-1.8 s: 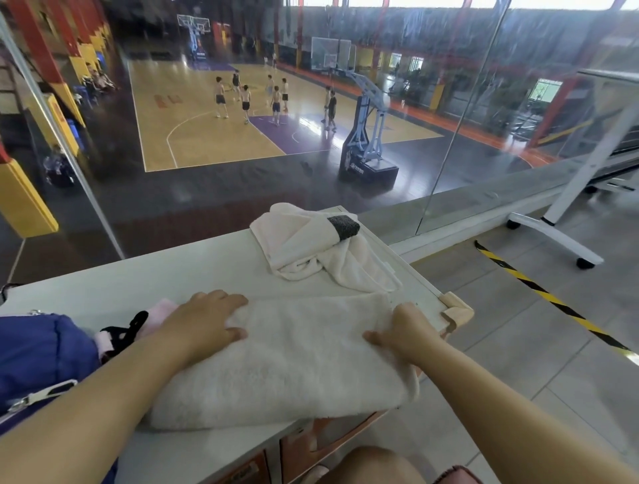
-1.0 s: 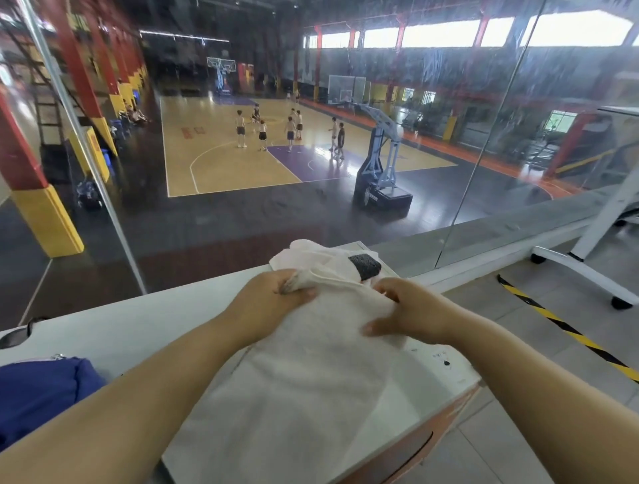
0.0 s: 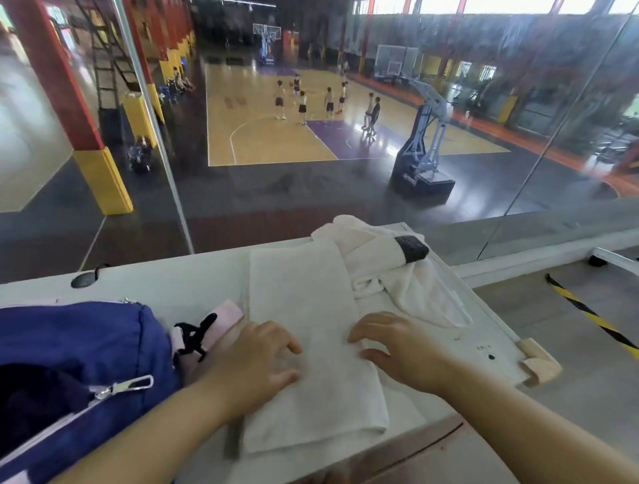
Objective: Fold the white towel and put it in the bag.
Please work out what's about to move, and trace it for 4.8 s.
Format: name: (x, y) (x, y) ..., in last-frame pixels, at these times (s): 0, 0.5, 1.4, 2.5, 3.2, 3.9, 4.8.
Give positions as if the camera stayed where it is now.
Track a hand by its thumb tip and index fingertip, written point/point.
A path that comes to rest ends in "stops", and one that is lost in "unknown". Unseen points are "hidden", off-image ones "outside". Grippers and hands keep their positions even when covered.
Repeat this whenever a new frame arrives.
plain white towel: (310, 339) (309, 353) (331, 381) (329, 348) (335, 376) (335, 392) (341, 395)
left hand: (308, 372)/(306, 348) (308, 431)/(310, 393) (304, 395)/(303, 360) (315, 412)/(320, 353) (301, 351)/(278, 363) (303, 394)/(291, 373) (247, 422)/(250, 371)
right hand: (358, 352)/(347, 341) (381, 426)/(345, 387) (385, 314)/(365, 322) (343, 401)/(350, 352) (366, 356)/(387, 365) (377, 398)/(390, 382) (340, 419)/(369, 385)

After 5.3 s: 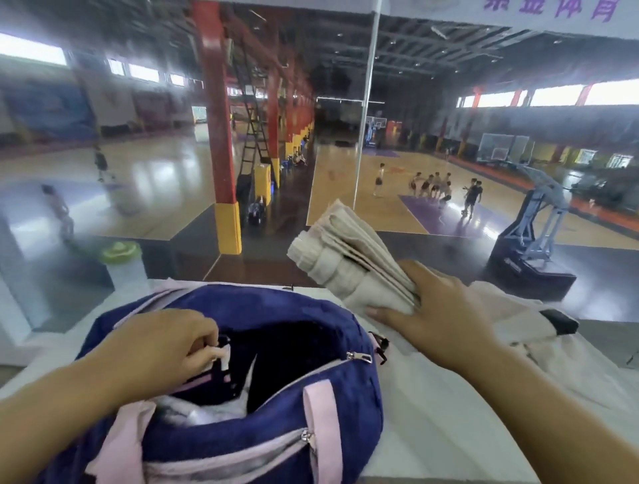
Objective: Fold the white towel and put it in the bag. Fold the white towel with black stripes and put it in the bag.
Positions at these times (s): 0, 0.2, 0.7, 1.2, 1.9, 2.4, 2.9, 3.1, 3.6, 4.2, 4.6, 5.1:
plain white towel: (359, 274) (278, 279) (212, 366) (176, 371) (198, 355) (192, 367) (162, 366) (162, 366) hidden hidden hidden hidden
white towel with black stripe: (539, 334) (539, 334) (539, 334) (539, 334) (539, 334) (539, 334) (539, 334) (539, 334) (499, 328) (504, 355) (503, 342) (468, 359)
blue duffel bag with pink straps: (235, 389) (233, 400) (232, 402) (224, 409) (218, 409) (204, 416) (346, 334) stops
left hand: (227, 346)/(212, 346) (151, 368)/(143, 368) (112, 386)/(133, 326) (95, 390)/(126, 331) (98, 376)/(125, 307) (102, 361)/(103, 346) (305, 345)/(296, 330) (391, 341)/(377, 336) (486, 342)/(476, 325) (483, 322)/(481, 323) (479, 262)/(475, 263) (411, 260)/(392, 251)
right hand: (365, 305)/(382, 276) (274, 322)/(291, 275) (219, 378)/(211, 345) (156, 359)/(168, 340) (163, 395)/(118, 365) (178, 393)/(172, 367) (381, 367)/(374, 336) (467, 370)/(466, 338) (538, 340)/(558, 299) (547, 342)/(570, 341) (577, 313)/(590, 317) (542, 284)/(536, 273)

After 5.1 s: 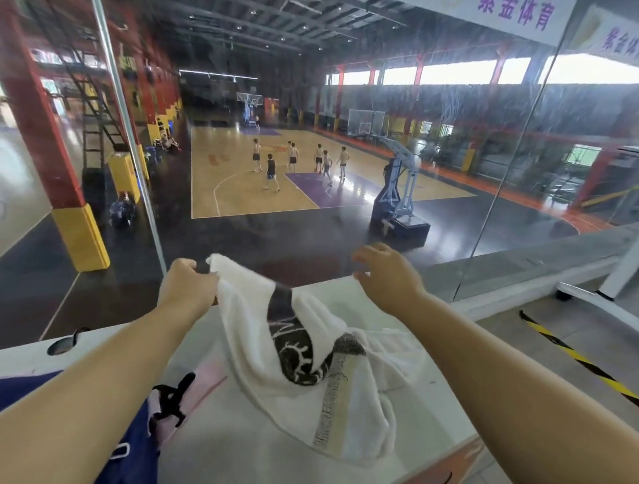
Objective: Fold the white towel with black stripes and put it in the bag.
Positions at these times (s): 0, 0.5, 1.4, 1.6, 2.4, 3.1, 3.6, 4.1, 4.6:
white towel with black stripe: (315, 359) (315, 374) (324, 399) (330, 395) (319, 411) (365, 400) (360, 363) (353, 424) (371, 455)
left hand: (216, 271)/(197, 262) (321, 410)/(314, 372) (259, 397)/(253, 375) (261, 377)/(256, 359) (257, 404)/(234, 417) (238, 275)/(218, 275) (177, 168)/(152, 159) (153, 202)/(119, 169) (91, 204)/(79, 200)
right hand: (358, 270)/(354, 258) (370, 359)/(374, 354) (380, 367)/(394, 372) (396, 363)/(410, 361) (381, 375)/(390, 379) (496, 245)/(491, 261) (560, 175)/(565, 144) (581, 196)/(595, 183) outside

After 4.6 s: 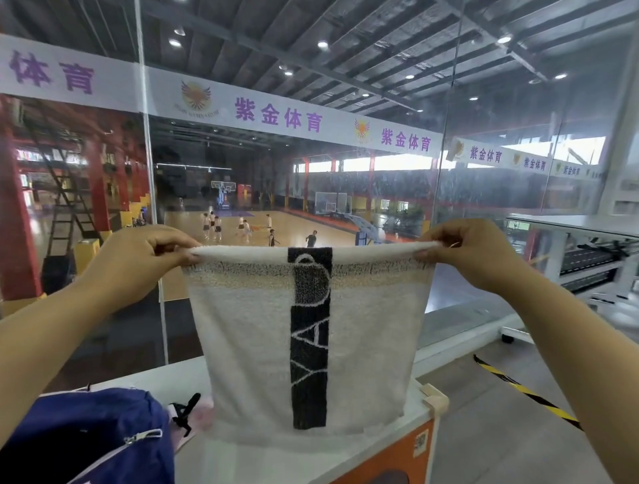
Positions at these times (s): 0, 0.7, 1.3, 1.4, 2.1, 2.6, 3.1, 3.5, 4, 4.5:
white towel with black stripe: (310, 344) (309, 269) (303, 406) (303, 406) (299, 408) (302, 394) (302, 404) (302, 403) (300, 388) (306, 304)
left hand: (200, 256)/(210, 252) (229, 224)/(227, 218) (242, 421)/(234, 425) (248, 396)/(239, 403) (249, 347)/(242, 350) (259, 336)/(253, 340) (246, 360)/(240, 366) (250, 362)/(246, 365) (249, 344)/(243, 349) (240, 242)/(236, 245)
right hand: (418, 252)/(418, 246) (397, 228)/(396, 224) (375, 397)/(380, 399) (368, 381)/(375, 383) (341, 343)/(345, 341) (350, 332)/(348, 335) (354, 356)/(355, 356) (345, 357)/(345, 355) (344, 342)/(347, 340) (373, 247)/(377, 249)

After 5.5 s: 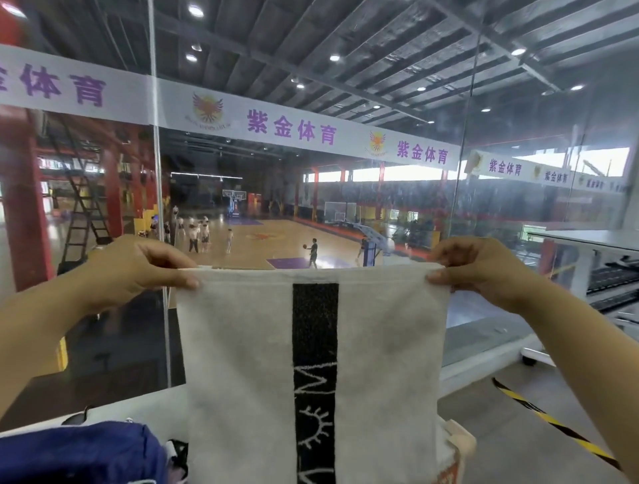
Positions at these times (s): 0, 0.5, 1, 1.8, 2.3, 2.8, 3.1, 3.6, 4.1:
white towel with black stripe: (313, 384) (316, 319) (323, 411) (323, 438) (323, 438) (319, 432) (320, 430) (320, 440) (327, 447)
left hand: (198, 291)/(207, 270) (247, 243)/(242, 242) (242, 438)/(251, 425) (252, 390)/(254, 394) (274, 400)/(272, 384) (285, 438)/(283, 424) (298, 473)/(293, 449) outside/(309, 461) (287, 423)/(304, 455)
right hand: (425, 282)/(424, 267) (396, 254)/(394, 254) (418, 409)/(416, 405) (381, 384)/(387, 392) (369, 388)/(377, 375) (340, 435)/(339, 417) (356, 437)/(345, 408) outside/(334, 482) (365, 416)/(354, 430)

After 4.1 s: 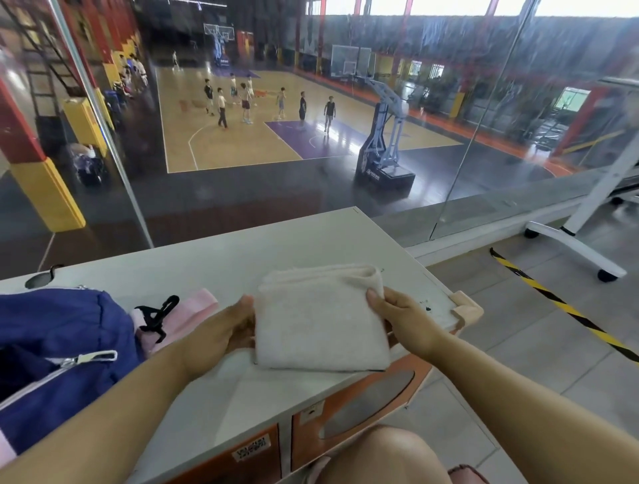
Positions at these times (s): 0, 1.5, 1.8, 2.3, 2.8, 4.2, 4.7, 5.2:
white towel with black stripe: (319, 319) (328, 323) (326, 312) (332, 313) (291, 335) outside outside outside
blue duffel bag with pink straps: (55, 359) (55, 359) (55, 359) (55, 359) (55, 359) outside outside outside
left hand: (265, 301)/(291, 327) (303, 324)/(299, 317) (309, 294)/(288, 304) (311, 317)/(305, 303) (276, 338)/(281, 298) outside outside outside
right hand: (367, 287)/(352, 300) (357, 326)/(359, 316) (353, 298)/(371, 308) (360, 316)/(375, 275) (305, 370)/(299, 284) outside outside outside

